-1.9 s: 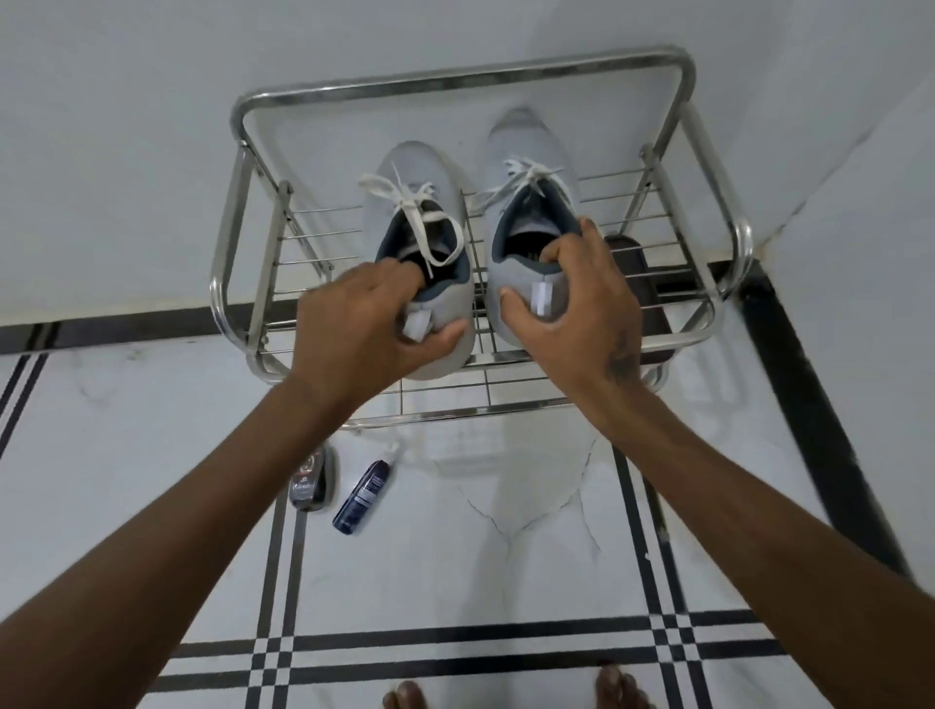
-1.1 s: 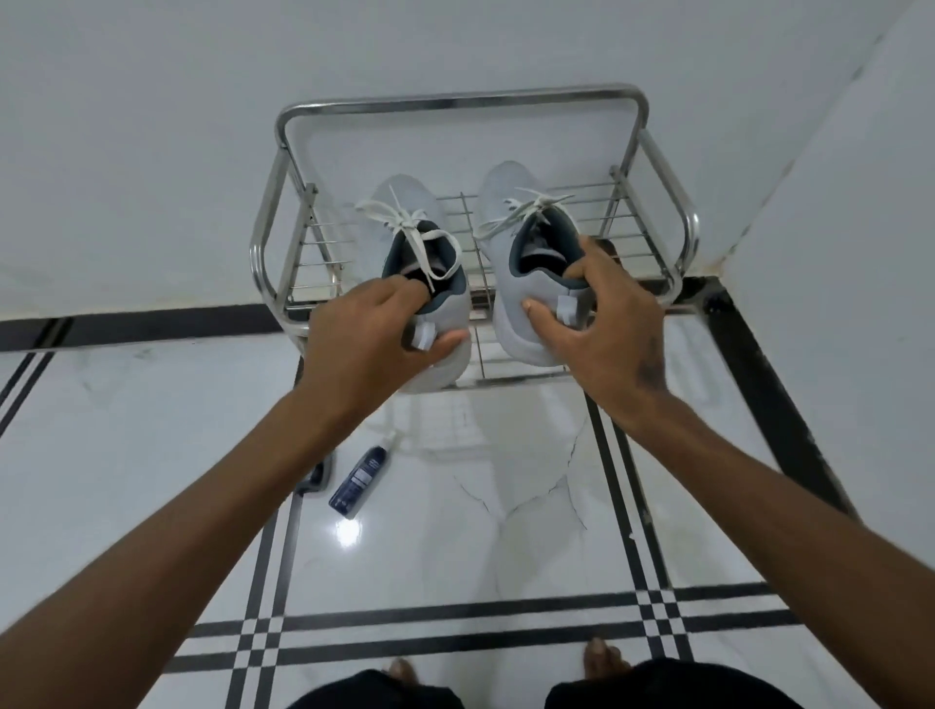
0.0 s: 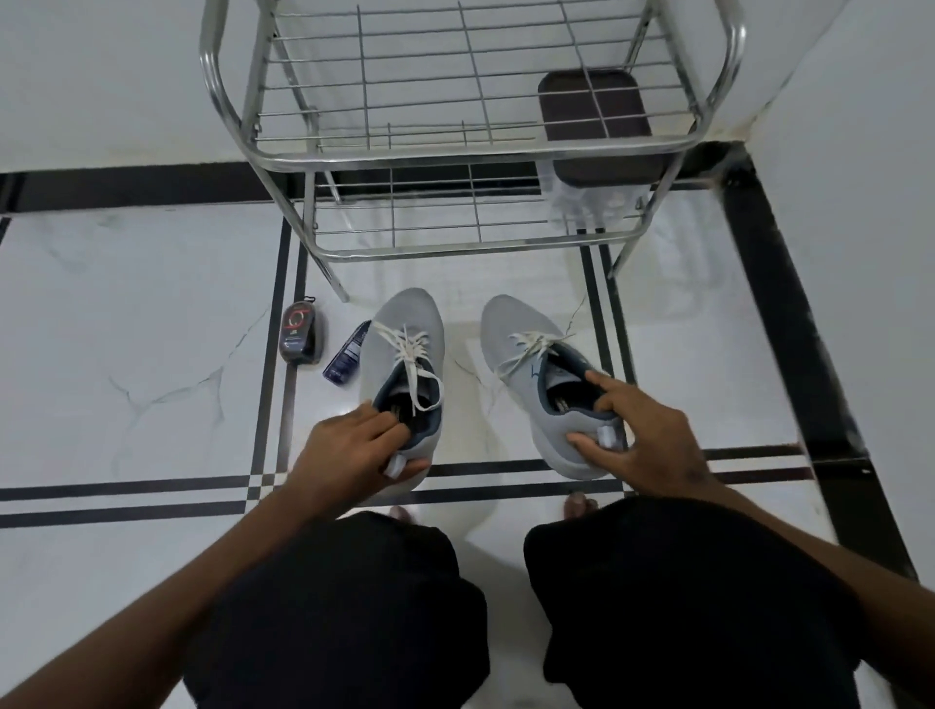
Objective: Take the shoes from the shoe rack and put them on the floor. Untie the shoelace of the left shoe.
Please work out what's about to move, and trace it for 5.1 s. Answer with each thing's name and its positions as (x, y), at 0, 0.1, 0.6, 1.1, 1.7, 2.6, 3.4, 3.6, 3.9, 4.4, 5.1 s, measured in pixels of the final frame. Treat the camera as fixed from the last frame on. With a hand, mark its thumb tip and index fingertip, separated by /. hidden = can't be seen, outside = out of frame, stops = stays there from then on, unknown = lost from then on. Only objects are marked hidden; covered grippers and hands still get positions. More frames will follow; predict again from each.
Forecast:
grey sneaker: (403, 377) (416, 384) (435, 362) (437, 364) (445, 394) (445, 401) (444, 397) (444, 397) (444, 400) stops
grey sneaker: (548, 380) (537, 386) (520, 360) stops
white shoelace: (411, 355) (418, 359) (435, 354) (440, 359) (444, 386) (441, 389) (445, 382) (447, 384) (444, 372) (436, 386) (447, 378)
left hand: (425, 449)/(393, 444) (435, 447)/(407, 442) (458, 457)/(437, 429) (437, 360)/(431, 367) (438, 393)/(448, 380) (430, 382)/(427, 391) (420, 386)/(417, 399) (369, 390)/(356, 386) (446, 400)/(446, 388) (427, 393)/(417, 377) (460, 414)/(450, 397)
right hand: (570, 437)/(592, 414) (551, 436)/(573, 417) (527, 438)/(543, 430) (449, 373)/(445, 348) (438, 389)/(445, 389) (453, 411)/(445, 384) (507, 325)/(502, 334) (526, 348)/(546, 322) (449, 409)/(447, 377) (464, 424)/(455, 393) (468, 427)/(447, 384)

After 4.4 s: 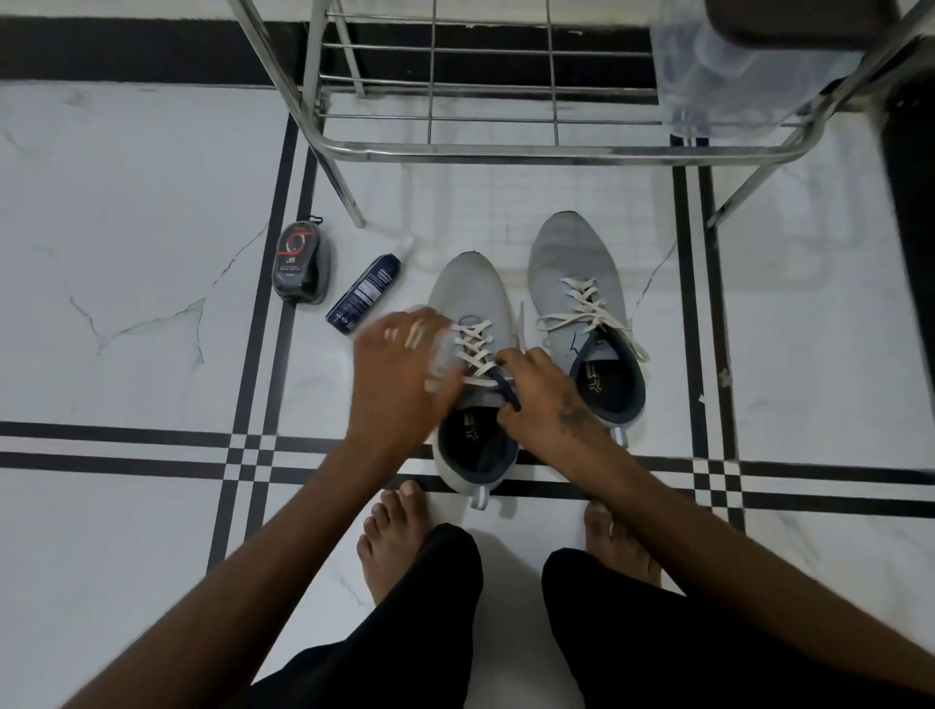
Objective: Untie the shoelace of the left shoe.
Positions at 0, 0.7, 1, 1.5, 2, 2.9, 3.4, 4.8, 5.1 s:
grey sneaker: (475, 373) (481, 375) (485, 372) (477, 371) (470, 379) (476, 393) (467, 394) (479, 390) (478, 389)
left hand: (459, 360)/(447, 336) (499, 391)/(488, 366) (336, 326)/(327, 320) (451, 387)/(458, 351) (444, 404)/(450, 361) (452, 415)/(454, 365) (470, 395)/(471, 365) (447, 353)/(442, 358) (471, 380)/(472, 346)
right hand: (502, 403)/(494, 360) (507, 407)/(485, 348) (512, 404)/(499, 338) (509, 346)/(510, 355) (515, 329)/(519, 340) (470, 391)/(474, 377) (466, 417)/(491, 360) (509, 403)/(522, 396) (499, 401)/(516, 396)

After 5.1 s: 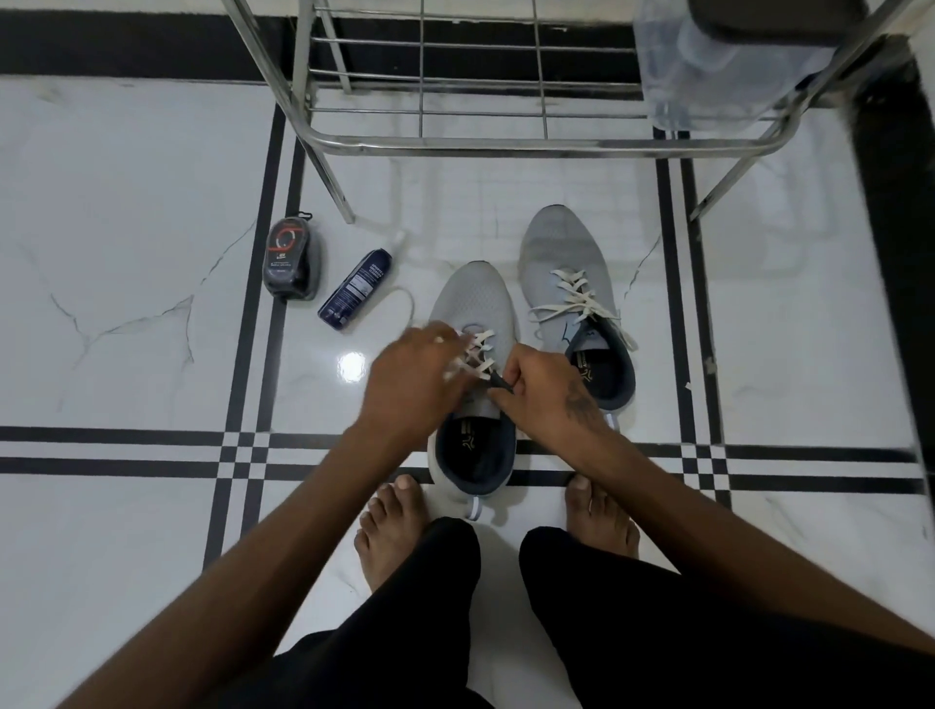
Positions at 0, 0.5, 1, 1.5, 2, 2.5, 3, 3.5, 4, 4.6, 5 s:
white shoelace: (478, 355) (476, 356) (477, 347) (456, 355) (469, 356) (470, 357) (465, 362) (462, 361) (475, 360) (481, 363) (483, 363)
left hand: (466, 371)/(466, 338) (396, 361)/(368, 318) (465, 400)/(474, 377) (435, 402)/(449, 375) (433, 400)/(445, 374) (436, 401)/(443, 380) (429, 407)/(438, 385) (433, 406)/(442, 382) (462, 369)/(463, 361) (465, 361)/(466, 359) (477, 369)/(477, 345)
right hand: (494, 392)/(511, 386) (495, 382)/(505, 368) (490, 363)/(491, 372) (456, 371)/(459, 359) (499, 327)/(502, 313) (524, 329)/(523, 305) (561, 312)/(564, 311) (484, 351)/(484, 353) (479, 402)/(492, 380) (496, 395)/(509, 381) (496, 389)/(509, 380)

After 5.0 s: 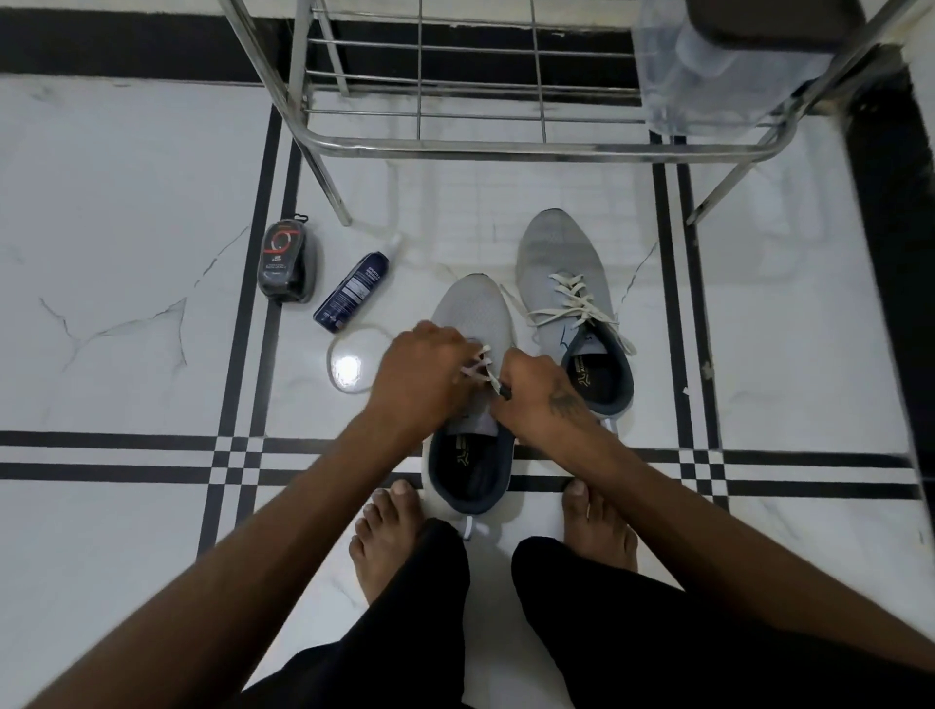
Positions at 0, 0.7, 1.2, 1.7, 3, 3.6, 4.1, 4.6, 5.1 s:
white shoelace: (481, 367) (485, 361) (474, 358) (462, 360) (430, 376) (460, 362) (460, 356) (454, 349) (461, 345)
left hand: (474, 373)/(475, 349) (477, 348)/(461, 351) (485, 373)/(466, 335) (440, 388)/(438, 342) (437, 396)/(424, 340) (445, 360)/(452, 347) (374, 333)/(380, 334) (381, 302)/(380, 313) (417, 297)/(423, 301)
right hand: (494, 393)/(507, 384) (500, 393)/(513, 385) (486, 379)/(488, 355) (507, 332)/(508, 322) (436, 388)/(444, 369) (513, 342)/(514, 317) (493, 383)/(506, 374) (493, 380)/(507, 375) (494, 375)/(506, 371)

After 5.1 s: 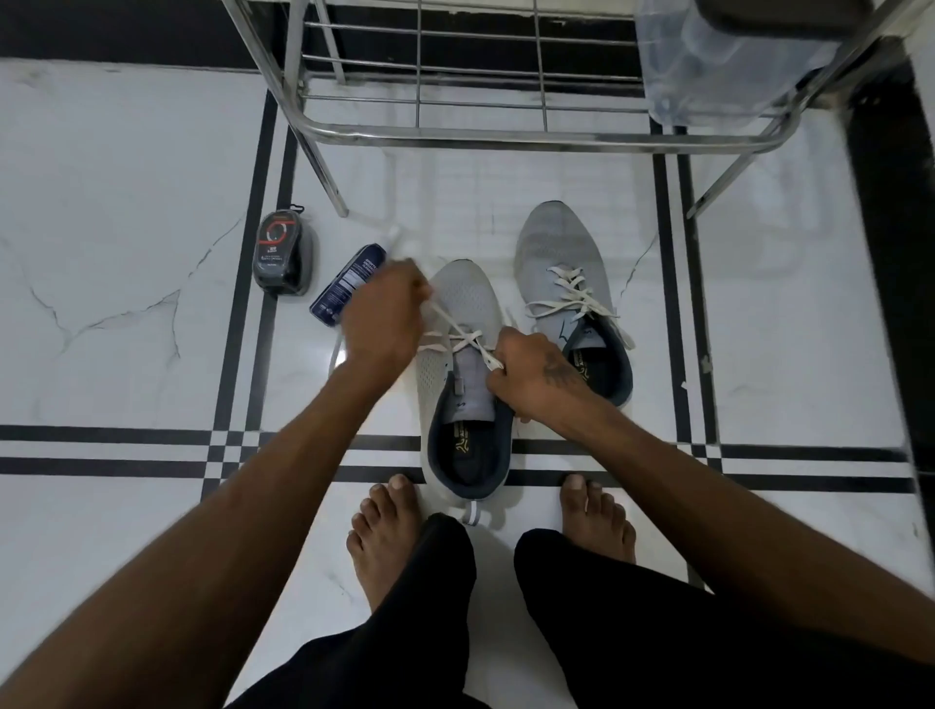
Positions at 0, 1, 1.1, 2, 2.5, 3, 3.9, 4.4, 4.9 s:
white shoelace: (459, 338) (446, 336) (466, 339) (446, 341) (450, 345) (447, 343) (444, 348) (432, 349) (445, 341)
left hand: (415, 290)/(421, 293) (378, 317)/(363, 285) (447, 330)/(450, 299) (344, 307)/(353, 299) (461, 381)/(442, 332) (430, 381)/(430, 322) (422, 382)/(413, 328) (428, 384)/(419, 325) (428, 336)/(434, 321)
right hand: (492, 369)/(504, 365) (492, 367)/(501, 361) (492, 369)/(501, 363) (499, 372)/(510, 367) (473, 346)/(469, 339) (477, 329)/(476, 310) (495, 314)/(495, 311) (454, 345)/(457, 342) (469, 329)/(473, 295)

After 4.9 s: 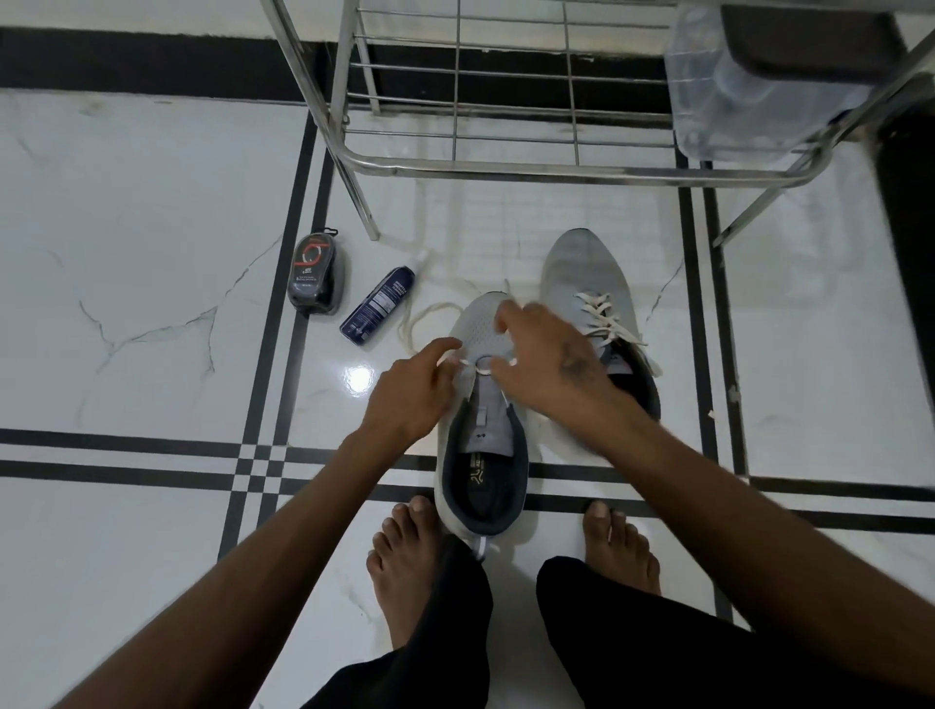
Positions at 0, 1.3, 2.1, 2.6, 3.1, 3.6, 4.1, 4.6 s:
grey sneaker: (484, 412) (490, 418) (490, 420) (490, 421) (496, 420) stops
white shoelace: (473, 364) (418, 381) (437, 341) (421, 371) (420, 368) (397, 346) (407, 363) (393, 401)
left hand: (456, 358)/(462, 343) (363, 395)/(359, 386) (466, 376)/(458, 354) (413, 382)/(403, 368) (380, 373)/(369, 370) (372, 389)/(368, 386) (391, 406)/(386, 415) (384, 395)/(352, 378)
right hand: (498, 353)/(502, 319) (519, 390)/(518, 393) (513, 392)/(519, 393) (516, 394)/(522, 393) (523, 394)/(526, 394) (478, 347)/(477, 335) (394, 388)/(405, 330) (378, 430)/(374, 397)

